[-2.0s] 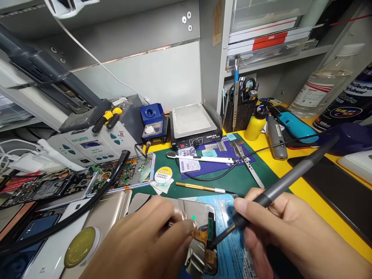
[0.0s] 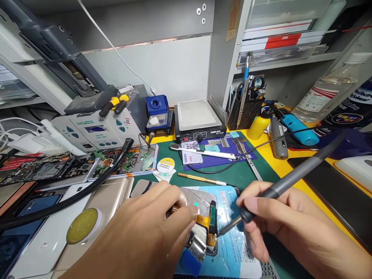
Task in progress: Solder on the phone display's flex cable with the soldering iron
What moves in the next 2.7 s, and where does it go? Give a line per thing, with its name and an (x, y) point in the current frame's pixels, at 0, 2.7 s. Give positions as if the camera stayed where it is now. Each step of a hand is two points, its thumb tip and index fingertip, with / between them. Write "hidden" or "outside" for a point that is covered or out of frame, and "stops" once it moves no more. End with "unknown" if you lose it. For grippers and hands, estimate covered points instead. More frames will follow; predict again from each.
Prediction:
dark gray soldering iron: (279, 187) (286, 196)
right hand: (239, 193)/(246, 219) (240, 204)/(239, 221)

